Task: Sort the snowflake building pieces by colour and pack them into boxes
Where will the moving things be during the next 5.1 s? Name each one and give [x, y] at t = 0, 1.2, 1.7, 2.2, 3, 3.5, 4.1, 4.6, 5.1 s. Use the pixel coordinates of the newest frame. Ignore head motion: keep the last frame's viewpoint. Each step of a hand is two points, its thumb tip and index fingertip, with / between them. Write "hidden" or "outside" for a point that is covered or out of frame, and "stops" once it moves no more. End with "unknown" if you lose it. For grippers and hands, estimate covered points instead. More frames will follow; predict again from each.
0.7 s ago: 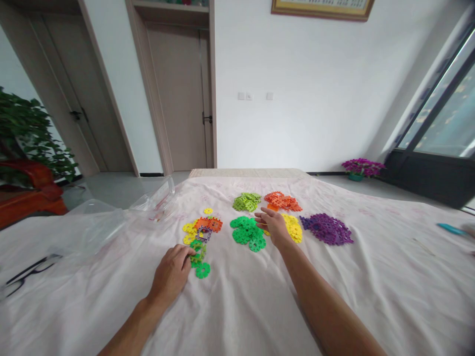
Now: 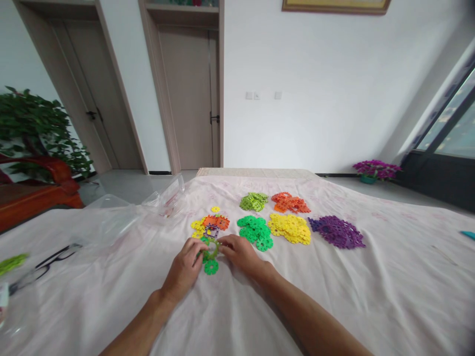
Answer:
lime green open square frame: [211, 250] [241, 213] stops
orange notched piece: [222, 222] [222, 222] [222, 222] [220, 231] [219, 241] [224, 241] [261, 220] hidden hidden
orange notched piece: [210, 222] [210, 222] hidden hidden hidden [211, 246] [210, 243] [207, 242] [211, 244]
purple open square frame: [212, 232] [212, 232] [212, 232] [209, 244] [214, 259] [213, 261] [212, 256] stops
yellow snowflake disc: [215, 210] [215, 210] [218, 209] [218, 214] [218, 230] stops
left hand: [200, 253]/[209, 251] [200, 249]/[207, 241] [223, 214]/[222, 206] [219, 224]/[222, 222] [213, 236]/[215, 230] [216, 253]/[218, 236] [213, 249]/[215, 241] [211, 247]/[211, 239] [211, 244]/[212, 238]
right hand: [221, 248]/[217, 245] [229, 245]/[222, 244] [228, 246]/[221, 248] [228, 246]/[221, 248] [220, 240]/[221, 234] [228, 236]/[230, 236] [264, 215]/[264, 217] [254, 222]/[252, 218] [221, 243]/[215, 245]

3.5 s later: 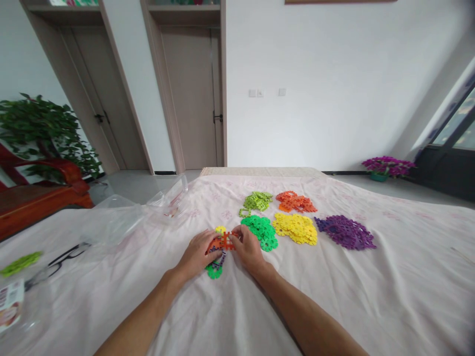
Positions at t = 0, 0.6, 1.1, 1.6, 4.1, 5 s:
orange notched piece: [228, 241] [265, 220] hidden hidden hidden hidden
purple open square frame: [217, 261] [215, 256] [214, 252] [215, 255] [321, 220] hidden
green snowflake disc: [215, 272] [215, 272] [215, 272] [215, 272] [215, 272] [224, 263]
green snowflake disc: hidden hidden hidden hidden [206, 262] [215, 258]
left hand: [220, 253]/[222, 235] [217, 249]/[219, 241] [215, 246]/[214, 238] [215, 244]/[216, 238] [208, 246]/[206, 229] [218, 268]/[220, 229]
right hand: [232, 236]/[233, 236] [268, 214]/[269, 217] [258, 221]/[256, 218] [225, 243]/[219, 245] [327, 218]/[330, 209] [225, 250]/[221, 235]

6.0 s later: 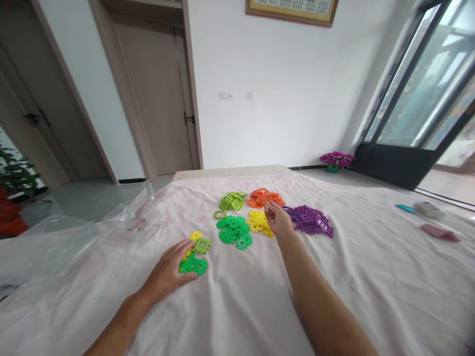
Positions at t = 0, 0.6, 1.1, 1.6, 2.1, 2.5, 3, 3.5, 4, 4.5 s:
lime green square piece: [202, 246] [200, 244] [226, 227] [257, 200] stops
green snowflake disc: [200, 267] [200, 267] [200, 267] [200, 267] [200, 264] [212, 248] hidden hidden hidden hidden
left hand: [195, 272]/[195, 243] [198, 274]/[194, 241] [196, 271]/[194, 243] [197, 270]/[194, 242] [166, 249]/[170, 243] [167, 251]/[172, 247] stops
right hand: [268, 206]/[271, 204] [203, 252]/[204, 237] [229, 220]/[233, 226] [222, 224]/[221, 220] [201, 272]/[201, 257] [214, 245]/[214, 244] [227, 229]/[230, 217] [221, 219]/[222, 223] [207, 236]/[205, 234] [198, 253]/[195, 244]

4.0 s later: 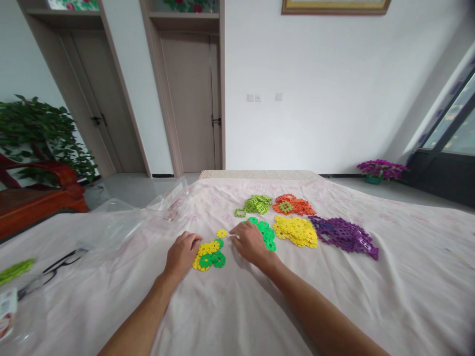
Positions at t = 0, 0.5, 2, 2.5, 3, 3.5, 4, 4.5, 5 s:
green snowflake disc: [217, 259] [217, 259] [217, 259] [217, 259] [217, 259] [213, 259] [227, 239] [248, 227] hidden
yellow snowflake disc: [222, 234] [222, 234] [223, 238] [282, 220] hidden hidden hidden hidden hidden
right hand: [233, 236]/[230, 234] [224, 251]/[221, 242] [223, 243]/[223, 243] [286, 216]/[281, 216] [240, 234]/[240, 237] [216, 264]/[219, 255] [235, 238]/[234, 242] [248, 231]/[245, 232] [219, 267]/[220, 256]

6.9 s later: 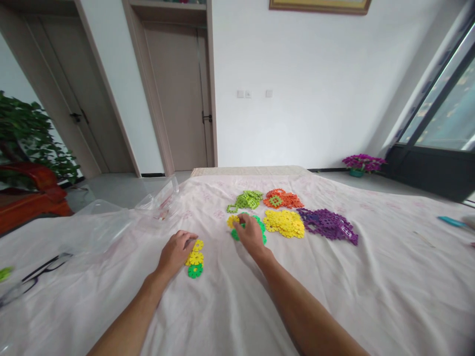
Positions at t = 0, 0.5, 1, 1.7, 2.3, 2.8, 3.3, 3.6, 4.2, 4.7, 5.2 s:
lime green square piece: [275, 201] [275, 201] [275, 201] [273, 200] [271, 198] [250, 200] hidden hidden hidden hidden hidden
yellow snowflake disc: [197, 258] [197, 258] [197, 258] [197, 258] [197, 258] [197, 258] [197, 258] [198, 254] [259, 213] hidden hidden
right hand: [237, 223]/[237, 222] [282, 211]/[282, 205] [211, 248]/[206, 244] [271, 202]/[276, 195] [272, 197]/[276, 202] [249, 207]/[247, 205] [194, 269]/[201, 256] [198, 263]/[201, 256] [265, 213]/[261, 211] [234, 228]/[231, 227] [198, 268]/[205, 257]

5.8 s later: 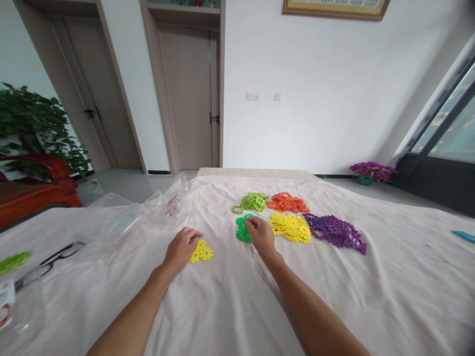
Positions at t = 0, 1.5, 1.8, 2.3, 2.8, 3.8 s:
yellow snowflake disc: [207, 253] [277, 218] hidden hidden hidden hidden
pair of yellow snowflake discs: [197, 251] [197, 251] [197, 251] [191, 253] [213, 246] [278, 235]
right hand: [248, 222]/[245, 222] [284, 214]/[281, 213] [265, 217]/[262, 213] [191, 260]/[194, 248] [215, 249]/[209, 243] [280, 243]/[276, 242]

